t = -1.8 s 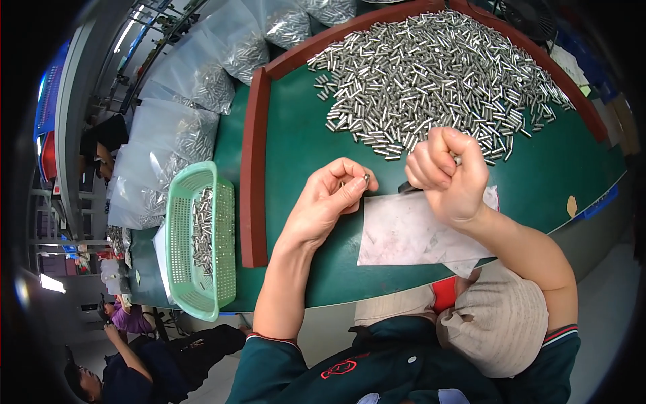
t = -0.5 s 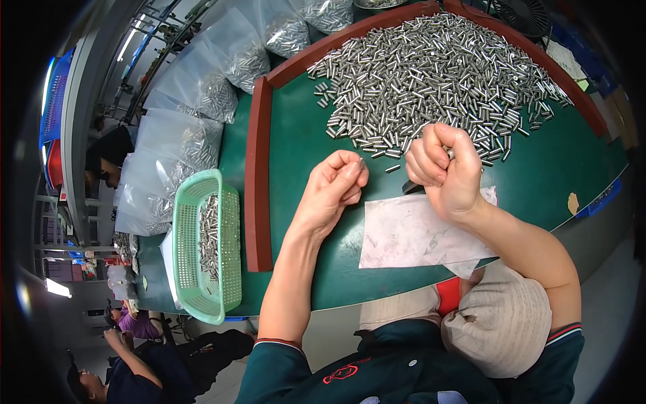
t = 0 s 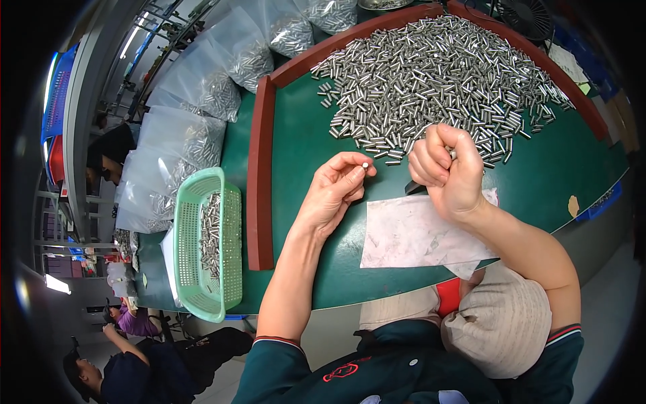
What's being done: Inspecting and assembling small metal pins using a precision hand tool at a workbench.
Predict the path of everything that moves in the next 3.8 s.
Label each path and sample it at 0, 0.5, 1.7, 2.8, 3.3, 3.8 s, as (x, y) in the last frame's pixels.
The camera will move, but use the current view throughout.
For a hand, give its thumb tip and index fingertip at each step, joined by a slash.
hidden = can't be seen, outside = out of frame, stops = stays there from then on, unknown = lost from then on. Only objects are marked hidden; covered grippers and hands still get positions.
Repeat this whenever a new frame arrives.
black-tipped hand tool: (413, 187) (413, 188) (402, 208) hidden (419, 178) (423, 179)
small silver metal pin: (365, 166) (368, 169) (394, 211) (360, 174) hidden hidden
left hand: (360, 168)/(366, 162) (363, 170)/(365, 164) (385, 214)/(377, 212) (350, 169)/(365, 164) (359, 161)/(357, 170) (380, 184)/(376, 182)
right hand: (436, 129)/(447, 163) (437, 130)/(447, 164) (423, 152)/(433, 193) unknown

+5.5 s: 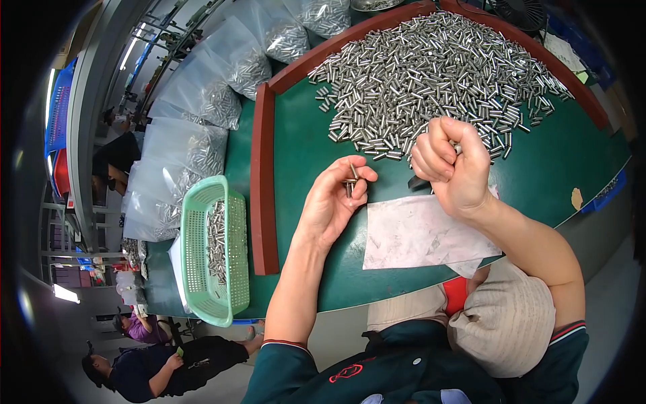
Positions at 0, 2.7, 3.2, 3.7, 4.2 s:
black-tipped hand tool: (416, 183) hidden hidden (416, 185) (400, 201)
small silver metal pin: hidden (365, 164) (368, 168) (369, 169) (384, 209)
left hand: (344, 162)/(357, 164) (363, 169)/(365, 162) (366, 172)/(365, 165) (370, 176)/(367, 170) (376, 214)/(368, 213)

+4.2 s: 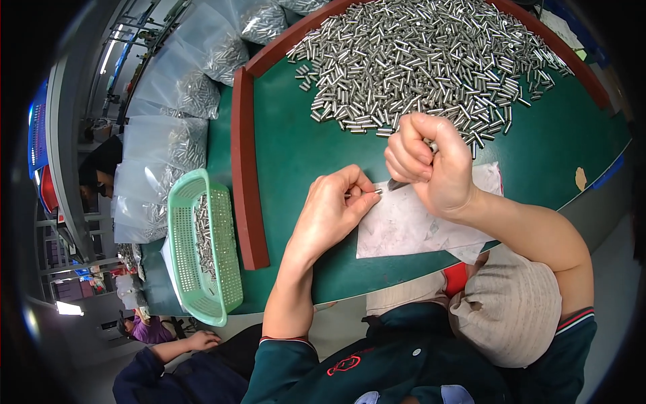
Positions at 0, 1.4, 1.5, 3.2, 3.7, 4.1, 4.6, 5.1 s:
black-tipped hand tool: (396, 184) (385, 164) (381, 164) (384, 182) (382, 184) (382, 185) (382, 185) (379, 190)
right hand: (413, 114)/(429, 158) (411, 108)/(435, 158) (405, 112)/(428, 160) (403, 132)/(423, 172) (399, 135)/(419, 175) unknown

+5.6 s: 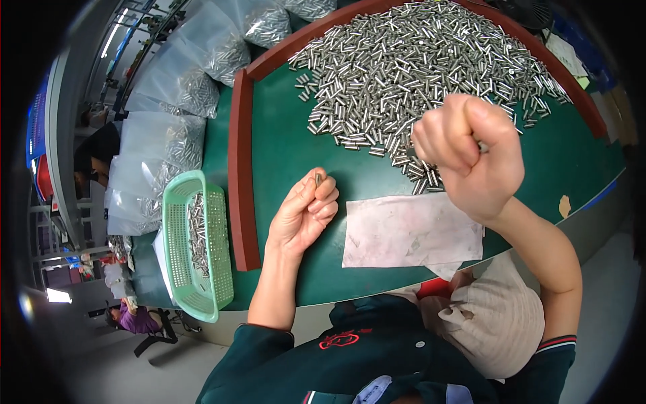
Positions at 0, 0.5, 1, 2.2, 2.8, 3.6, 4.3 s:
black-tipped hand tool: (482, 146) (450, 132) (457, 137) (382, 206) (390, 196) (393, 196) (396, 194)
small silver metal pin: hidden hidden (329, 128) (375, 199) (327, 174) hidden hidden
left hand: (306, 177)/(317, 179) (287, 160)/(305, 182) (327, 132)/(323, 143) (366, 207)/(359, 204) (319, 173)/(330, 170) (334, 167)/(333, 158) (331, 173)/(323, 173)
right hand: (470, 101)/(474, 159) (435, 94)/(444, 141) (444, 103)/(452, 146) (404, 150)/(416, 191) (428, 129)/(438, 172) (426, 127)/(440, 170) (428, 125)/(441, 165)

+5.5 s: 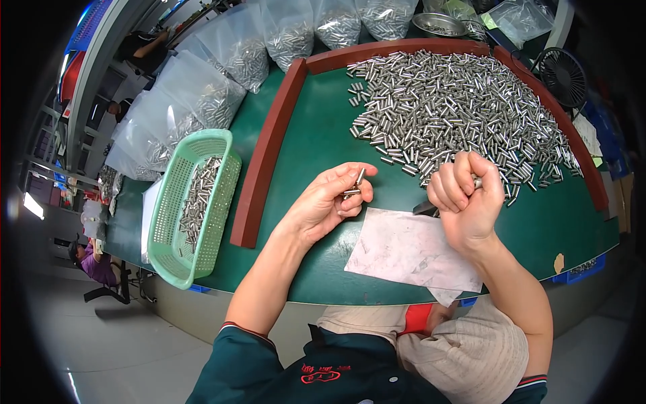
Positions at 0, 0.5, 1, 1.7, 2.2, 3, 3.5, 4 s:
black-tipped hand tool: hidden (429, 205) (443, 213) (463, 223) (464, 219) (405, 196) (401, 200) (417, 184)
small silver metal pin: hidden hidden hidden hidden hidden (380, 212) (379, 206) (359, 181)
left hand: (356, 168)/(370, 173) (348, 161)/(358, 169) (180, 191)/(173, 187) (378, 162)/(377, 157) (378, 175)/(376, 170) (366, 215)/(369, 211) (370, 207)/(368, 202) (354, 174)/(366, 176)

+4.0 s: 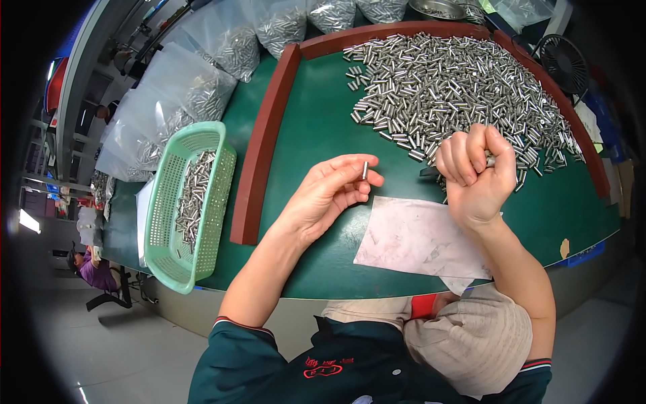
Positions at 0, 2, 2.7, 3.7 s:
black-tipped hand tool: (429, 173) (428, 175) (439, 166) (441, 166)
small silver metal pin: hidden hidden (416, 160) (398, 163)
left hand: (360, 163)/(372, 164) (368, 155)/(379, 151) (411, 166)/(410, 156) (391, 168)/(385, 162)
right hand: (487, 127)/(480, 168) (480, 127)/(477, 165) (488, 115)/(484, 152) (479, 120)/(478, 154)

